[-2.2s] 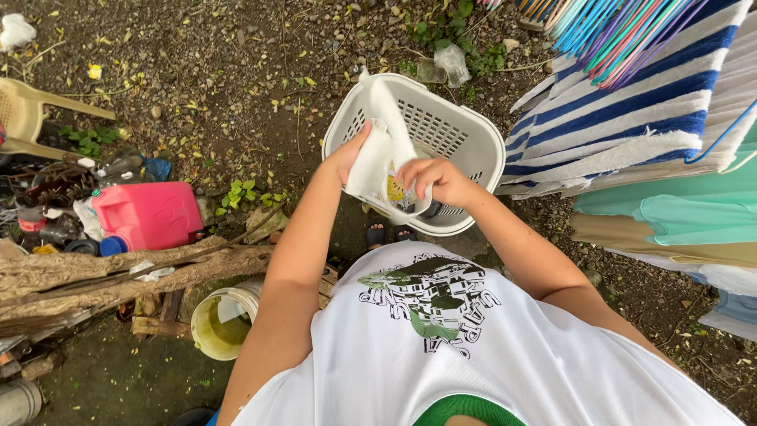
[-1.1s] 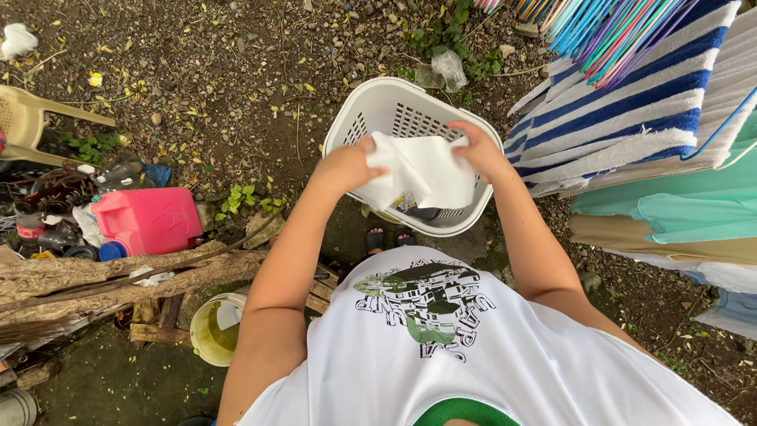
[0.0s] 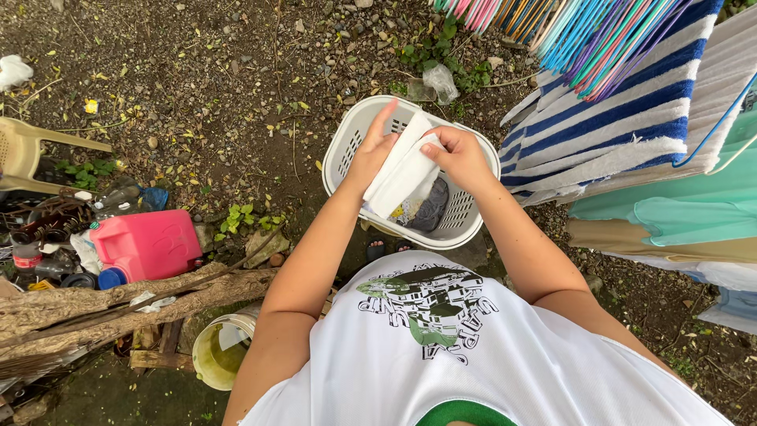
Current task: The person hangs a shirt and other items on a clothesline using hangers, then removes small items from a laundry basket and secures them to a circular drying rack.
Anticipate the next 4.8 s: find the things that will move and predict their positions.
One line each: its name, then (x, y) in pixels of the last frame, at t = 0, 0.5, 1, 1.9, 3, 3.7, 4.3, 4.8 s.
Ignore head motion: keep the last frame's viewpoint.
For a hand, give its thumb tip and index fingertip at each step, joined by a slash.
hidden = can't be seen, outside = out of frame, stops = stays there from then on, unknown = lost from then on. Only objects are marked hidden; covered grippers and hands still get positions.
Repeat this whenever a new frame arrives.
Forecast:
small white cloth: (402, 168) (419, 200) (433, 189) (604, 371) outside outside outside outside
left hand: (399, 140)/(400, 116) (414, 164)/(415, 150) (434, 166)/(431, 158) (620, 355)/(628, 347) outside outside outside outside
right hand: (424, 149)/(421, 145) (421, 170)/(420, 167) (449, 166)/(452, 165) (642, 364)/(646, 360) outside outside outside outside

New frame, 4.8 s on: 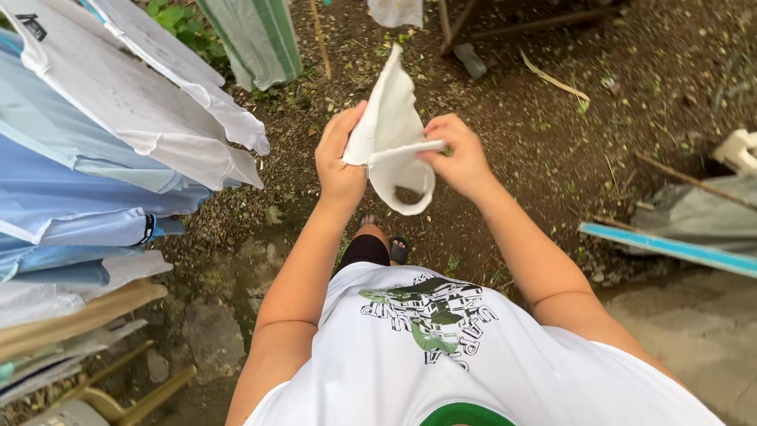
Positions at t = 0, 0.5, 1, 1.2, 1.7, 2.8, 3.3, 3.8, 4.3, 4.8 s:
small white cloth: (392, 136) (389, 40) outside outside outside outside outside outside outside outside
left hand: (372, 138)/(367, 110) (372, 65)/(374, 9) (301, 21)/(315, 5) (307, 40)/(345, 30) (330, 11)/outside outside outside outside outside outside
right hand: (420, 159)/(424, 145) outside outside outside outside outside outside outside outside outside

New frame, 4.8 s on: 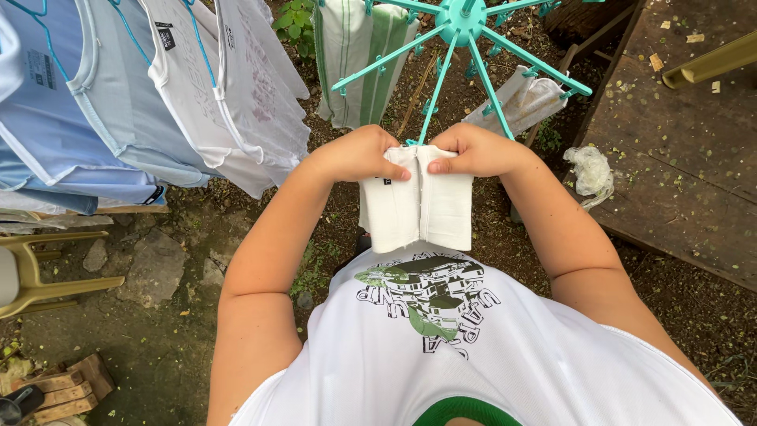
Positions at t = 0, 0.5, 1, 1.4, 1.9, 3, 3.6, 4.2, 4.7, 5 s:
small white cloth: (418, 201) (418, 200) (414, 197) (418, 199) (419, 204) (421, 194) (405, 171) (425, 178) (441, 193) (406, 177)
left hand: (403, 181)/(398, 170) (406, 181)/(403, 175) (407, 178)/(404, 167) (408, 178)/(405, 170) (408, 180)/(407, 171) (410, 181)/(412, 171) (391, 169)/(390, 152) (411, 180)/(405, 161) (431, 189)/(431, 175) (392, 176)/(388, 168)
right hand: (431, 173)/(433, 174) (430, 170)/(434, 163) (426, 174)/(421, 166) (430, 175)/(430, 173) (436, 187)/(434, 184) (434, 179)/(432, 164) (455, 140)/(432, 158) (456, 182)/(448, 176) (453, 183)/(456, 170) (423, 161)/(421, 151)

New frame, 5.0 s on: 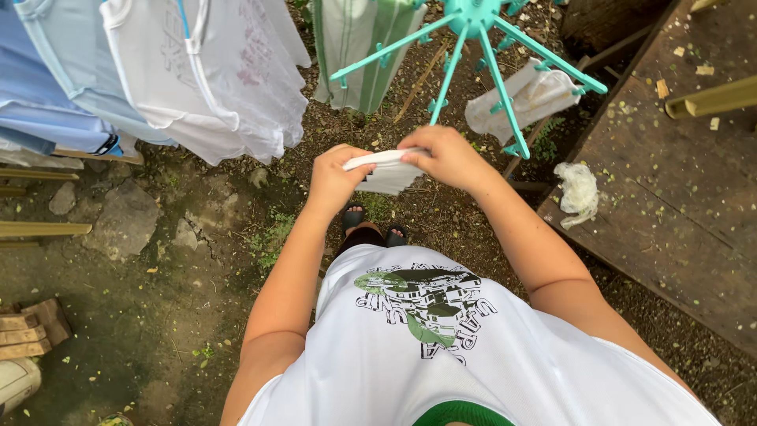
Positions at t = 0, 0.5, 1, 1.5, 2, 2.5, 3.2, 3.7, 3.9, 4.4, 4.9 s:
small white cloth: (387, 169) (359, 127) (393, 116) (395, 130) (415, 144) (398, 143) (403, 166) (367, 144) (373, 128) (372, 137) (402, 125)
teal circular clip drying rack: (472, 12) (467, 10) outside (472, 12) (465, 37) (473, 44) (469, 33) (465, 37) (467, 34) (468, 50) (474, 46)
left hand: (372, 166)/(370, 157) (345, 127)/(342, 123) (379, 128)/(377, 123) (391, 151)/(385, 150) (401, 138)/(394, 135) (392, 133)/(385, 123) (403, 184)/(399, 176) (372, 137)/(371, 133) (371, 139)/(370, 134) (378, 133)/(381, 129) (403, 151)/(383, 126)
right hand: (406, 156)/(406, 144) (376, 78)/(373, 70) (458, 83)/(424, 73) (428, 114)/(414, 98) (413, 123)/(403, 107) (432, 137)/(420, 124) (424, 114)/(409, 104) (425, 113)/(411, 98) (422, 111)/(410, 97) (424, 131)/(409, 125) (429, 130)/(414, 122)

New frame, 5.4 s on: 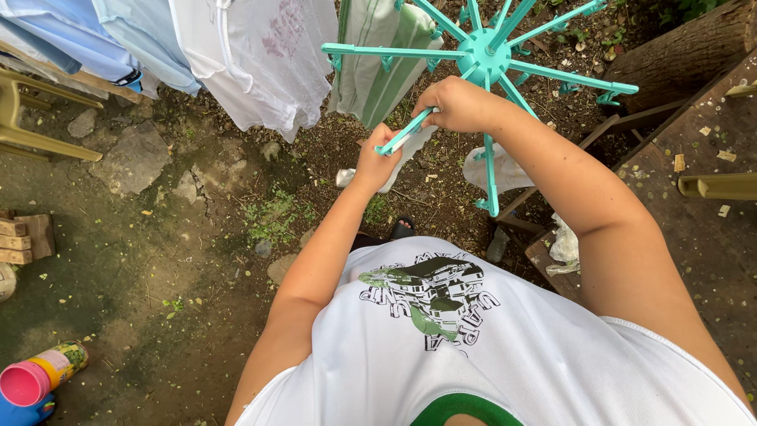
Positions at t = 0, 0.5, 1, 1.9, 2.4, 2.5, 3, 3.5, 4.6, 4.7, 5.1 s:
small white cloth: (405, 148) (405, 148) (394, 149) (389, 151) (388, 147) (393, 142) hidden hidden hidden hidden hidden
teal circular clip drying rack: (484, 56) (488, 60) (489, 54) (488, 38) (497, 31) (497, 31) (497, 31) hidden hidden hidden hidden
left hand: (402, 145)/(394, 142) (397, 141)/(394, 142) (383, 145)/(382, 143) (375, 139)/(373, 139) (375, 142)/(372, 140) (375, 146)/(372, 142) (273, 154)/(274, 150) (3, 237)/(3, 235) outside outside outside
right hand: (425, 127)/(415, 115) (423, 124)/(414, 116) (425, 130)/(407, 113) (399, 137)/(388, 125) (415, 124)/(394, 88) (415, 111)/(399, 86) (281, 178)/(265, 172) (45, 202)/(42, 205) outside outside outside

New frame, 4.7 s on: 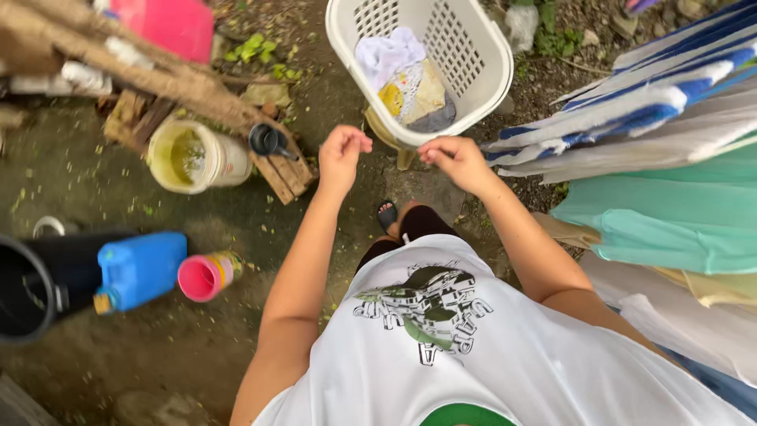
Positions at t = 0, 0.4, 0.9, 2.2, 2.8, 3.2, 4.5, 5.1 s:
yellow and cream cloths: (409, 93) (409, 93) (415, 92) (420, 40) (428, 39) (461, 49) (484, 85) (453, 56)
white patterned cloth: (389, 56) (389, 56) (389, 56) (404, 14) (414, 2) outside outside (381, 38)
left hand: (358, 136)/(361, 135) (375, 47)/(375, 47) (405, 58)/(407, 59) (401, 8)/outside outside outside outside (421, 55)/(452, 25)
right hand: (429, 153)/(421, 150) (420, 65)/(417, 64) (393, 96)/(414, 77) (426, 57)/(426, 29) (438, 32)/(456, 14) (491, 52)/(498, 52) (534, 106)/(539, 88) (491, 58)/(496, 56)

